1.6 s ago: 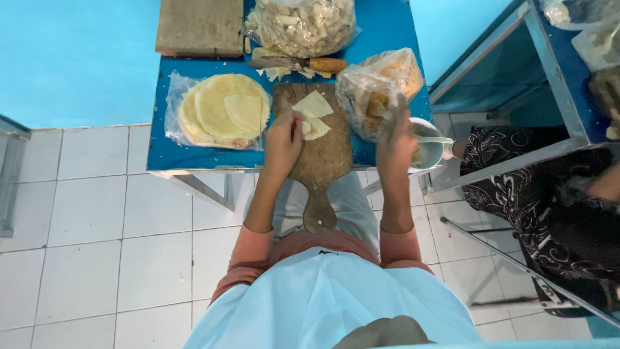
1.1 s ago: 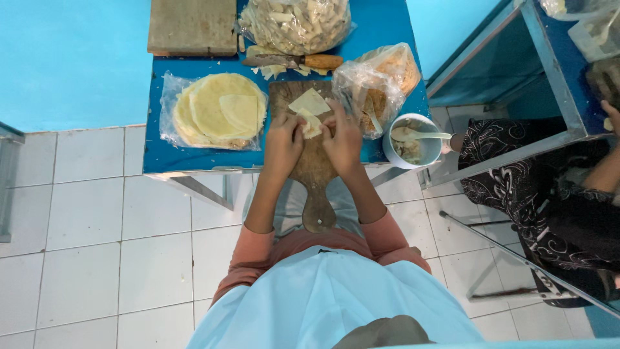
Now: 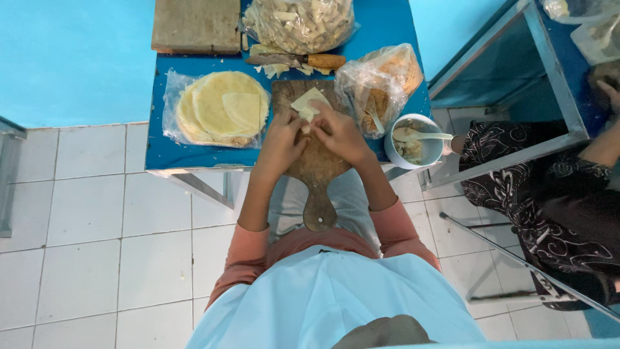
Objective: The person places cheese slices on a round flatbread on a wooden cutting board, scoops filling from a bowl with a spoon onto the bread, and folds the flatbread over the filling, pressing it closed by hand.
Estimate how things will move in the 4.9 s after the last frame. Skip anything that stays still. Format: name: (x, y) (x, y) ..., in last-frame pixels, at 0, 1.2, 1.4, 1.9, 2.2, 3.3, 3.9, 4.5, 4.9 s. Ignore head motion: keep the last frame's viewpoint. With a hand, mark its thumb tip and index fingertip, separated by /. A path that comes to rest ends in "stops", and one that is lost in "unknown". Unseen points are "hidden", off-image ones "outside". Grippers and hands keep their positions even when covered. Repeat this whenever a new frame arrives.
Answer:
pale pastry wrapper piece: (307, 115) (318, 114) (321, 112) (321, 106) (319, 105) (371, 140) hidden hidden hidden
clear plastic bag of orange filling: (379, 88) (379, 88) (379, 88) (379, 88) (379, 88) (379, 88) (388, 97) (389, 99) (382, 99)
left hand: (305, 139)/(305, 125) (313, 130)/(312, 125) (315, 125)/(314, 121) (318, 119)/(316, 116) (315, 116)/(314, 111) (325, 145)/(316, 130) (314, 150)/(307, 139) (321, 124)/(308, 115) (316, 123)/(307, 115)
right hand: (314, 130)/(310, 101) (324, 127)/(319, 101) (327, 122)/(321, 100) (327, 119)/(322, 97) (331, 121)/(325, 98) (380, 139)/(363, 107) (392, 130)/(401, 105) (415, 121)/(417, 101) (395, 116)/(399, 106)

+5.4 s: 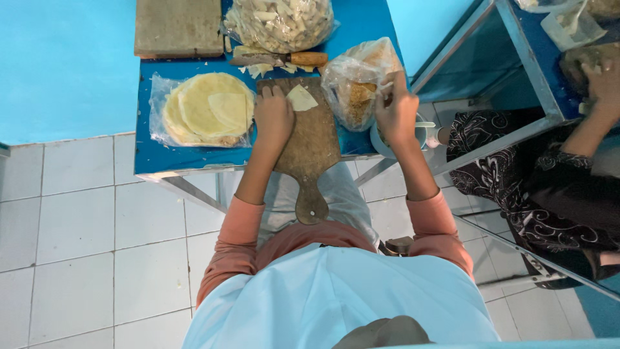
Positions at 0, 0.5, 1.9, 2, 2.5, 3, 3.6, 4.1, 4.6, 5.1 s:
pale pastry wrapper piece: (301, 98) (301, 98) (305, 95) (306, 95) (306, 94) (303, 92) (305, 90) (304, 89) (302, 85) (304, 83)
small translucent plastic spoon: (380, 89) (382, 93) (318, 95) (320, 95) (321, 95) (349, 90) (367, 84) (372, 80) stops
clear plastic bag of orange filling: (361, 82) (365, 67) stops
left hand: (290, 99)/(280, 92) (279, 104)/(277, 94) (284, 94)/(293, 81) (286, 96)/(298, 82) (286, 98)/(300, 81) (286, 89)/(289, 72) (287, 89)/(295, 70) (287, 78)/(288, 57) (293, 73)/(297, 60) (294, 74)/(294, 68)
right hand: (381, 91)/(387, 80) (402, 91)/(417, 82) (330, 96)/(339, 94) (331, 96)/(340, 94) (333, 96)/(342, 93) (367, 93)/(380, 89) (379, 79)/(390, 66) (312, 89)/(319, 63) (309, 77)/(314, 48) (304, 73)/(315, 42)

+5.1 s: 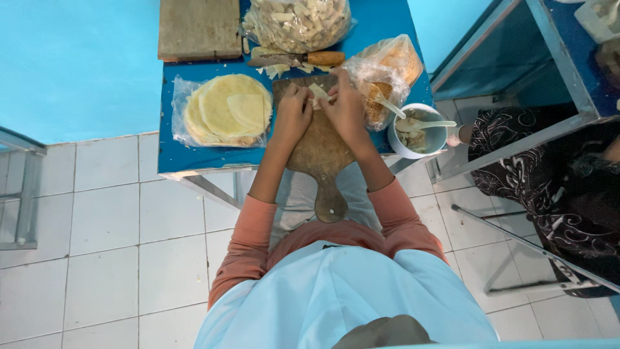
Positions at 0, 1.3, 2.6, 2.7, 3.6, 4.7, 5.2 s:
pale pastry wrapper piece: (318, 94) (310, 82) (316, 79) (317, 79) (313, 73) (320, 80) (315, 60)
left hand: (310, 101)/(310, 96) (308, 95)/(312, 88) (316, 87)/(314, 83) (317, 85)/(315, 83) (311, 77)/(311, 74) (321, 89)/(316, 67) (321, 62)/(307, 53)
right hand: (320, 98)/(331, 69) (316, 97)/(311, 71) (316, 88)/(318, 56) (318, 88)/(319, 55) (316, 83)/(317, 65) (324, 79)/(333, 53) (330, 88)/(340, 58)

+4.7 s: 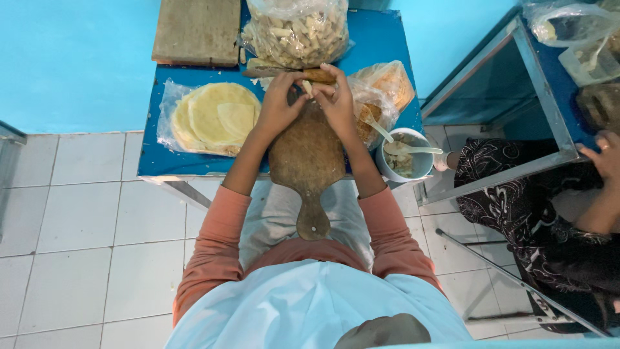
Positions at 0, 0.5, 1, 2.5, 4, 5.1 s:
pale pastry wrapper piece: (307, 87) (300, 64) hidden hidden hidden hidden
pale wedge-shaped wrapper piece: hidden hidden hidden (270, 175) (320, 190) (298, 146)
yellow wedge-shaped wrapper piece: hidden hidden hidden hidden (291, 185) (264, 185)
left hand: (308, 96)/(304, 74) (307, 66)/(292, 56) (262, 44)/(257, 32) (263, 172)/(258, 163) (283, 179)/(280, 175) (250, 181)/(250, 178)
right hand: (311, 87)/(322, 62) (316, 96)/(329, 67) (329, 103)/(338, 78) (343, 51)/(362, 30) (336, 182)/(348, 162) (302, 158)/(296, 138)

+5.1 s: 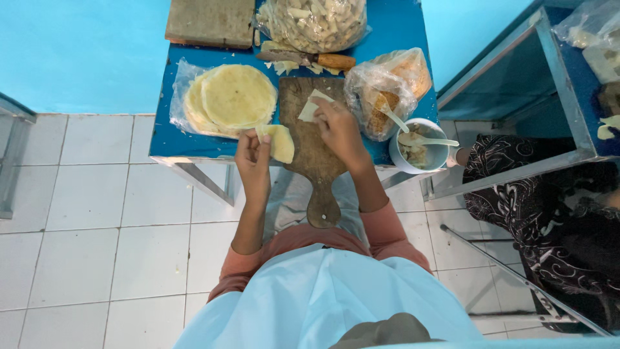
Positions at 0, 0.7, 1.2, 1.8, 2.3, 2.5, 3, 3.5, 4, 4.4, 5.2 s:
yellowish wedge-shaped wrapper piece: hidden hidden (302, 148) (353, 113) (326, 114) stops
yellow wedge-shaped wrapper piece: (279, 142) (272, 146) (300, 157) (277, 143) (280, 147) (305, 156) (323, 129) (327, 133) stops
light blue bowl of paste: (419, 145) (419, 145) (419, 145) (419, 145) (419, 145) (419, 145) (419, 145) (419, 145) (419, 145) (419, 145) (387, 177)
left hand: (266, 137)/(266, 134) (258, 140)/(259, 138) (291, 150)/(293, 148) (255, 145)/(261, 139) (269, 147)/(268, 143) (297, 154)/(293, 154) (311, 136)/(306, 125) (309, 127)/(306, 120) (298, 115)/(295, 107) (289, 127)/(281, 116) (373, 194)/(371, 164)
right hand: (317, 120)/(313, 97) (333, 110)/(352, 83) (305, 158)/(316, 126) (364, 118)/(378, 103) (327, 133)/(337, 108) (316, 162)/(322, 131) (329, 124)/(338, 93) (347, 108)/(346, 84) (350, 118)/(359, 96) (393, 153)/(405, 143) (378, 209)/(438, 171)

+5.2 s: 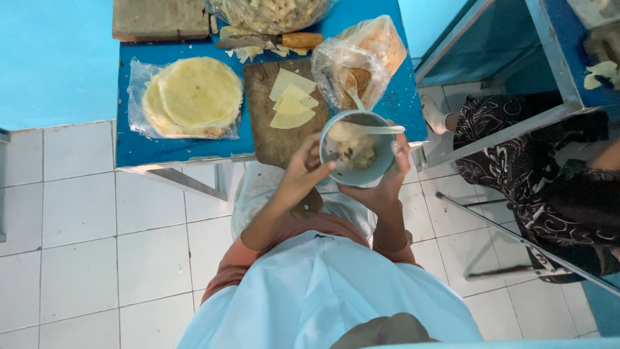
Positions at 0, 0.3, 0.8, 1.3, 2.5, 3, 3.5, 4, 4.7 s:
light blue bowl of paste: (357, 147) (329, 131) (326, 140) (324, 141) (316, 144) stops
left hand: (335, 165)/(331, 136) (318, 170)/(296, 124) (318, 177)/(289, 128) (316, 180)/(286, 132) (306, 190)/(276, 137) (304, 195)/(276, 139) (303, 197)/(277, 140) (302, 196)/(276, 139) (301, 196)/(272, 138)
right hand: (340, 178)/(388, 133) (322, 187)/(343, 146) (319, 181)/(320, 147) (319, 184)/(320, 151) (302, 191)/(308, 162) (309, 185)/(313, 167) (311, 184)/(314, 166) (310, 183)/(315, 165) (308, 182)/(314, 157)

